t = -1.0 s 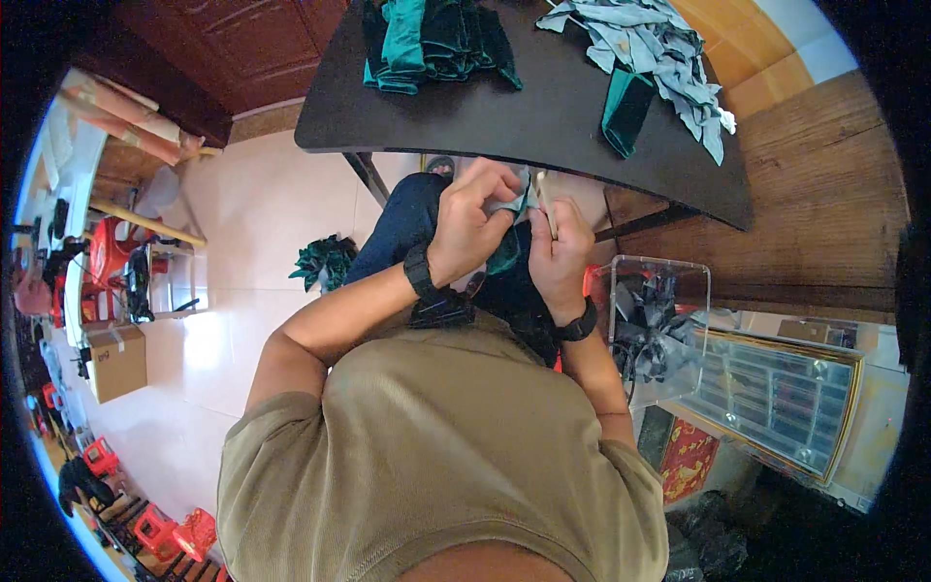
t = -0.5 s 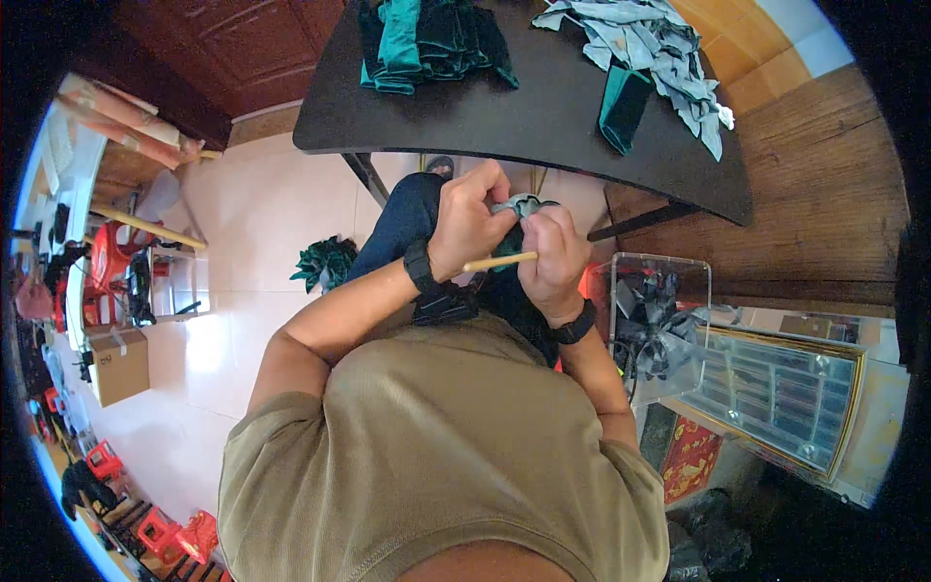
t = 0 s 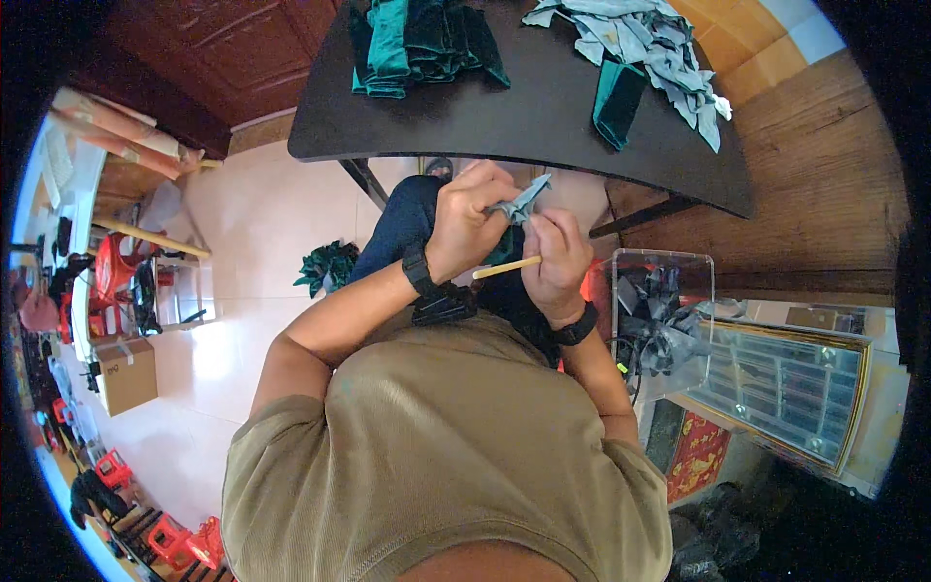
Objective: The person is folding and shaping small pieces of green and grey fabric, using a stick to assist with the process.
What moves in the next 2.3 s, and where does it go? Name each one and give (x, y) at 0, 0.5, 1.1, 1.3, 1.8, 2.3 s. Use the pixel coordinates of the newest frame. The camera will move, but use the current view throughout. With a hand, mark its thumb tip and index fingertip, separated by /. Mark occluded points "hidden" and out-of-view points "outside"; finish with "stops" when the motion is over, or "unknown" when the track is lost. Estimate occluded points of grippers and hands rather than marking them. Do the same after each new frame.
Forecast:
wooden stick: (514, 266) (530, 272) (531, 235) (537, 213) (579, 195) (551, 197)
right hand: (530, 232)/(534, 214) (524, 230)/(530, 226) (522, 223)/(536, 220) (536, 213)/(543, 213) (543, 206)/(552, 211) (535, 206)/(542, 207)

